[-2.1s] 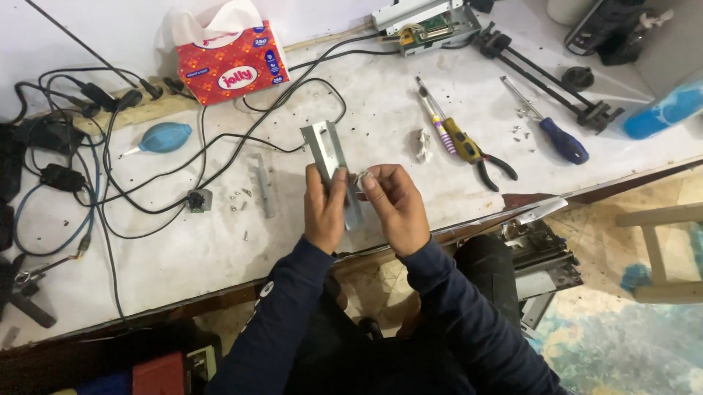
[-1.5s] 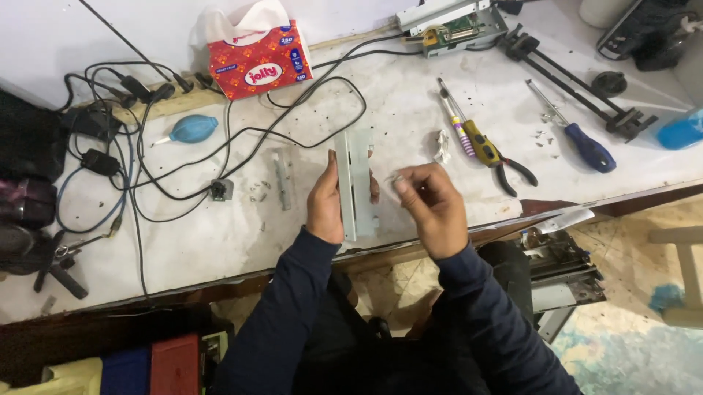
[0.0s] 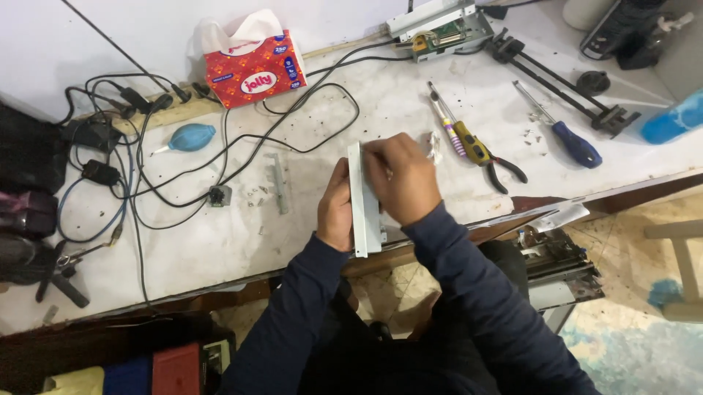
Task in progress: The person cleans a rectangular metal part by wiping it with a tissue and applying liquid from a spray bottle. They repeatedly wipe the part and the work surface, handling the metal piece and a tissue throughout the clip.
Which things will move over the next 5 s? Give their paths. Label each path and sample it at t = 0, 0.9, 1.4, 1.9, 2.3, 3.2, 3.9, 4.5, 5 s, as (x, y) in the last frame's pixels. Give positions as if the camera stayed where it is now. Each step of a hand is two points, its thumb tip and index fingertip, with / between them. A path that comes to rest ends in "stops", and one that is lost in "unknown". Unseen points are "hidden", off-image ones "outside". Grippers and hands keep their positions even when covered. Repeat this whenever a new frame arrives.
rectangular grey slotted metal bracket: (362, 200) (324, 183) (334, 183) (333, 172) (351, 167) (335, 193) (341, 192) (341, 187) (334, 189)
small dirty tissue wad: hidden (401, 214) (372, 225) (408, 189) (403, 190) hidden hidden hidden hidden
left hand: (360, 177)/(360, 172) (310, 154)/(326, 147) (315, 151)/(335, 144) (313, 149)/(305, 159) (343, 159)/(322, 154) (327, 186)/(314, 189) (327, 188)/(319, 188) (328, 185)/(321, 186) (327, 177)/(321, 187)
right hand: (367, 154)/(368, 148) (403, 216)/(403, 212) (379, 233)/(382, 220) (411, 196)/(415, 178) (407, 197)/(410, 181) (420, 146)/(426, 139) outside outside outside

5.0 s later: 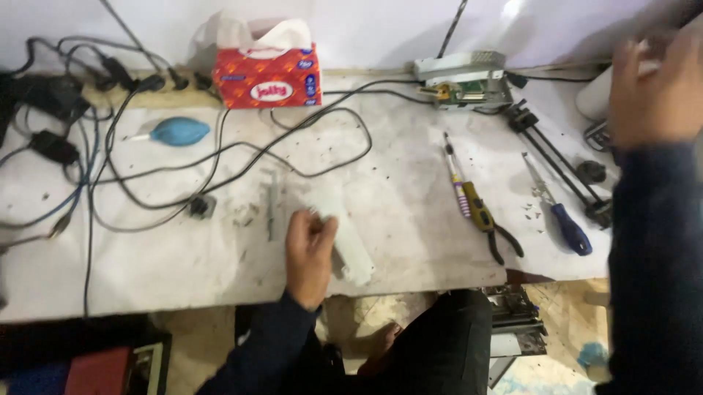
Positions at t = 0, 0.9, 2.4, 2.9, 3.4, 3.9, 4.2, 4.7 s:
rectangular grey slotted metal bracket: (338, 234) hidden (376, 205) stops
clean white tissue: (266, 35) (266, 35) (323, 230) (334, 273) (388, 260) (383, 262) (401, 256) (413, 261)
blue spray bottle: (676, 257) (676, 257) (640, 353) (395, 382) (453, 371) (458, 385) (481, 390) (485, 385)
left hand: (333, 219)/(323, 227) (462, 166)/(480, 119) (307, 249)/(322, 236) (348, 326)/(347, 291) (427, 324)/(404, 280) (418, 321)/(400, 279) (408, 308)/(408, 267) (418, 290)/(424, 253)
right hand: (629, 46)/(649, 52) (447, 187)/(462, 141) (625, 332)/(608, 308) (368, 316)/(368, 318) (442, 291)/(437, 298) (418, 300)/(419, 319) (439, 302)/(437, 319) (431, 298)/(430, 312)

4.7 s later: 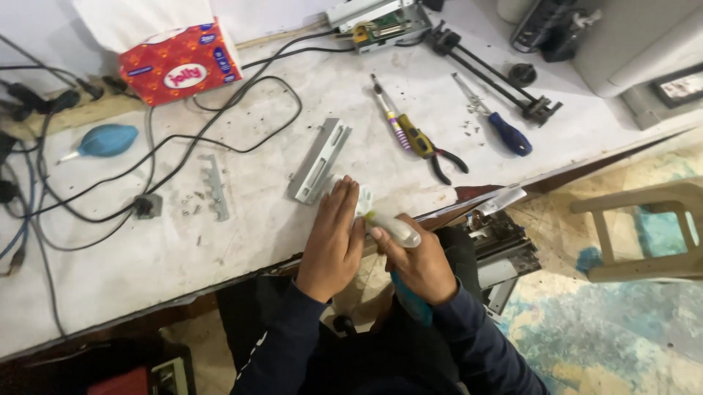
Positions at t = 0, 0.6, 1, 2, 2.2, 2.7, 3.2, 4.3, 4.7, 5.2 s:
rectangular grey slotted metal bracket: (321, 160) (321, 160) (321, 160) (321, 160) (321, 160) (321, 160) (317, 159) (314, 173) (320, 164) (315, 169)
clean white tissue: (359, 200) (355, 227) (309, 226) (376, 230) (356, 237) (356, 225) (385, 187) (323, 139) (294, 187) (325, 133)
blue spray bottle: (406, 274) (642, 115) (614, 99) (581, 115) stops
left hand: (361, 221)/(358, 185) (344, 247)/(355, 222) (295, 226)/(295, 222) (362, 281)/(351, 259) (341, 262)/(337, 228) (361, 265)/(352, 230) (310, 199)/(283, 181) (307, 205)/(279, 175) (297, 214)/(267, 175) (305, 205)/(275, 175)
right hand: (373, 224)/(380, 239) outside (678, 64)/(664, 81) (364, 233)/(384, 234) (355, 245)/(359, 236) (362, 244)/(351, 231) (390, 189)/(391, 183) (327, 165)/(315, 149) (298, 212)/(291, 206) (329, 154)/(323, 150)

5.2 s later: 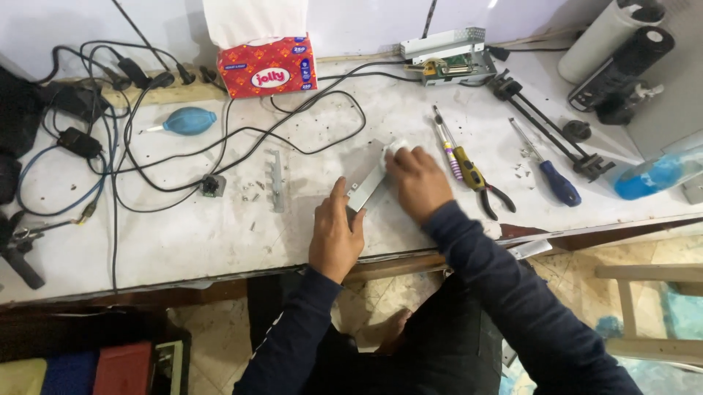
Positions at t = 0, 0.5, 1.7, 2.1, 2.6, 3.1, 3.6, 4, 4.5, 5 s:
rectangular grey slotted metal bracket: (372, 182) (376, 178) (376, 173) (381, 178) (381, 175) (372, 171) (367, 167) (358, 172) (349, 177) (348, 175)
clean white tissue: (393, 150) (399, 152) (397, 157) (378, 204) (449, 201) (367, 208) (474, 219) (397, 188) (352, 142) (355, 133)
left hand: (363, 212)/(345, 180) (364, 211)/(364, 191) (362, 208)/(359, 190) (361, 211)/(359, 196) (367, 205)/(358, 189) (352, 199)/(350, 187) (344, 195)/(344, 186) (338, 192)/(339, 187) (347, 206)/(327, 181) (345, 206)/(325, 182)
right hand: (394, 170)/(388, 166) (403, 167)/(395, 160) (392, 182)/(387, 176) (389, 214)/(378, 211) (453, 210)/(454, 195) (378, 226)/(371, 231) (470, 244)/(466, 228) (401, 198)/(394, 191) (361, 158)/(351, 153) (362, 149)/(358, 145)

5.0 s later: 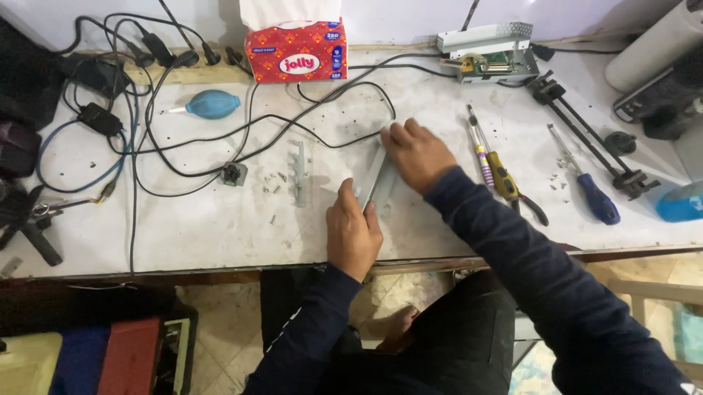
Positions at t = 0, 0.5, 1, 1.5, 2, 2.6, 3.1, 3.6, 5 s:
rectangular grey slotted metal bracket: (377, 176) (385, 168) (382, 171) (385, 179) (393, 191) (396, 192) (395, 199) (395, 199) (371, 200)
clean white tissue: (387, 129) (413, 135) (383, 181) (384, 203) (384, 226) (449, 225) (419, 264) (434, 234) (394, 179)
left hand: (370, 206)/(351, 180) (373, 204)/(358, 180) (372, 203)/(359, 181) (354, 202)/(354, 186) (357, 203)/(356, 188) (363, 202)/(359, 182) (406, 267)/(418, 249) (397, 275)/(390, 242) (364, 227)/(344, 213)
right hand: (392, 147)/(388, 143) (424, 145)/(417, 130) (388, 200)/(383, 196) (375, 222)/(371, 217) (404, 235)/(390, 235) (459, 228)/(451, 206) (430, 254)/(412, 256) (437, 239)/(428, 230) (401, 187)/(394, 178)

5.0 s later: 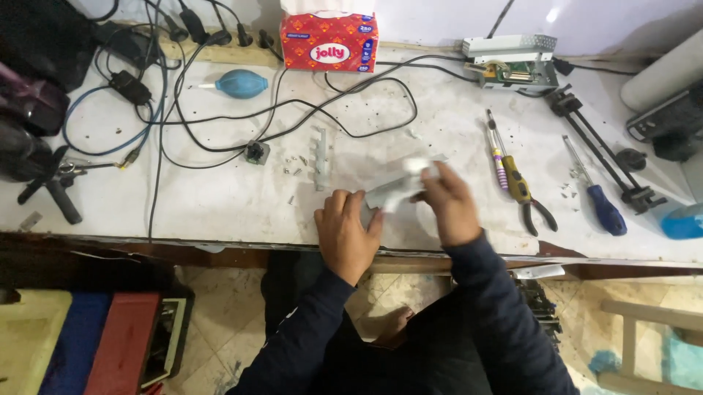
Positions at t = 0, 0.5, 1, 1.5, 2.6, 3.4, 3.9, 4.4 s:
rectangular grey slotted metal bracket: (391, 189) (389, 184) (399, 200) (418, 203) (381, 204) (385, 213) (384, 220) (382, 212)
clean white tissue: (415, 170) (440, 193) (405, 209) (453, 196) (401, 198) (479, 201) (398, 206) (463, 183)
left hand: (381, 214)/(364, 199) (382, 208)/(365, 181) (397, 221)/(392, 188) (418, 223)/(405, 190) (372, 236)/(355, 211) (375, 252)/(344, 217) (371, 256)/(363, 227) (366, 248)/(352, 222)
right hand: (421, 178)/(415, 169) (436, 199)/(438, 184) (401, 213)/(397, 206) (454, 196)/(457, 179) (411, 204)/(408, 196) (493, 198)/(481, 186) (412, 210)/(399, 205) (464, 189)/(462, 179)

